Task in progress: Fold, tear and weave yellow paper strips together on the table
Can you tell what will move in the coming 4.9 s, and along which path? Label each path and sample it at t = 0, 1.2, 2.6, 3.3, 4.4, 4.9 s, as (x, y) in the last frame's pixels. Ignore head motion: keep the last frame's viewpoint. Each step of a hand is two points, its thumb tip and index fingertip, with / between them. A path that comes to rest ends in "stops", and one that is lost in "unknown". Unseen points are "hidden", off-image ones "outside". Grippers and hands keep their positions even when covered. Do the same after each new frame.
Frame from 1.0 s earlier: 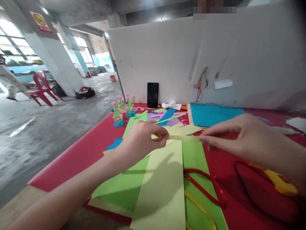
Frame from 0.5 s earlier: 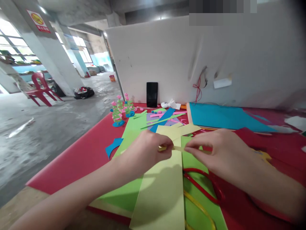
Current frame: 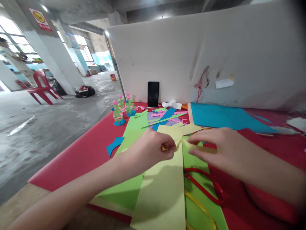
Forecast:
long folded yellow paper strip: (183, 141) (202, 148) (200, 139) (197, 147) (199, 149) (204, 142)
left hand: (167, 150)/(172, 156) (177, 142)/(181, 136) (155, 116)/(158, 119) (168, 146)/(172, 149) (174, 148)/(180, 150) (162, 135)/(165, 138)

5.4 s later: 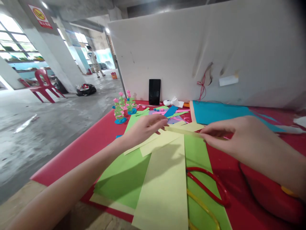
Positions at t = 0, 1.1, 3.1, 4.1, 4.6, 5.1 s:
long folded yellow paper strip: (198, 135) (192, 131) (161, 113) (158, 119) (163, 119) (178, 120)
left hand: (166, 122)/(169, 123) (166, 126)/(169, 133) (155, 117)/(157, 115) (157, 121)/(158, 120) (160, 121)/(161, 121) (170, 122)/(173, 126)
right hand: (204, 135)/(201, 139) (196, 130)/(193, 132) unknown

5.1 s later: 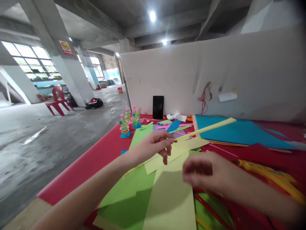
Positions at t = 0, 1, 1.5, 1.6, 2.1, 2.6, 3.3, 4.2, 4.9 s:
long folded yellow paper strip: (182, 138) (183, 154) (180, 148) (180, 148) (190, 137) (141, 153) (164, 158) (171, 156) (172, 171)
left hand: (175, 140)/(177, 144) (186, 157)/(184, 163) (178, 152)/(175, 160) (175, 153)/(172, 160) (147, 130)/(151, 130) (186, 157)/(191, 146) (182, 152)/(189, 151) (178, 151)/(178, 160) (186, 174)/(190, 179)

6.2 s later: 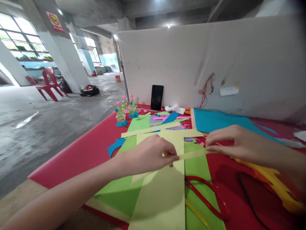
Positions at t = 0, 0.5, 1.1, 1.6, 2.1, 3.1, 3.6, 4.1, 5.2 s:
long folded yellow paper strip: (177, 158) (187, 154) (192, 149) (209, 147) (232, 166) (220, 143) (243, 166) (212, 152) (215, 150)
left hand: (180, 157)/(176, 166) (178, 156)/(177, 162) (167, 146)/(164, 152) (148, 143)/(170, 138) (175, 152)/(181, 156) (158, 133)/(159, 135) (178, 155)/(183, 157) (160, 137)/(161, 139) (159, 138)/(159, 139)
right hand: (208, 148)/(210, 154) (192, 154)/(187, 153) (199, 144)/(199, 149) (201, 145)/(201, 150) (186, 153)/(182, 157) (206, 139)/(209, 142) (189, 154)/(185, 160) (202, 146)/(201, 151) (203, 145)/(203, 149)

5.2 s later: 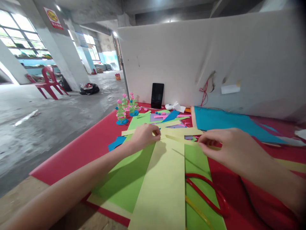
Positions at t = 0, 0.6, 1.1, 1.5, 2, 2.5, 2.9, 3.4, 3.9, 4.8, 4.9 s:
long folded yellow paper strip: (215, 148) (206, 149) (212, 143) (192, 127) (178, 147) (161, 133) (172, 147) (178, 132) (198, 148) (184, 134) (175, 140)
left hand: (159, 136)/(160, 137) (177, 147)/(179, 152) (172, 137)/(173, 143) (152, 118)/(151, 119) (184, 151)/(180, 148) (172, 134)/(167, 136) (182, 148)/(175, 151) (169, 134)/(169, 140) (180, 149)/(174, 158) (153, 126)/(168, 119) (158, 137)/(178, 132)
right hand: (204, 143)/(203, 147) (187, 146)/(183, 149) (196, 139)/(196, 143) (211, 128)/(211, 130) (188, 147)/(184, 151) (207, 133)/(206, 136) (184, 148)/(181, 149) (223, 121)/(221, 122) (185, 147)/(180, 151) (199, 134)/(199, 137) (192, 140)/(192, 143)

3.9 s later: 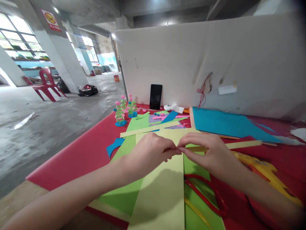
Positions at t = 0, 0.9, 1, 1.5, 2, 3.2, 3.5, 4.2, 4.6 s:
long folded yellow paper strip: (196, 149) (182, 135) (173, 141) (172, 144) (165, 135) (166, 160) (174, 168) (183, 169) (196, 185)
left hand: (178, 150)/(173, 159) (152, 128)/(166, 120) (156, 138)/(176, 133) (170, 143)/(168, 148) (171, 131)/(167, 141) (183, 148)/(170, 154) (189, 158)/(169, 163) (193, 166)/(168, 164) (202, 201)/(174, 192)
right hand: (183, 148)/(178, 152) (197, 135)/(197, 137) (190, 141)/(190, 144) (191, 143)/(190, 146) (198, 130)/(195, 127) (201, 121)/(199, 124) (209, 116)/(209, 119) (191, 130)/(192, 133) (206, 121)/(207, 122)

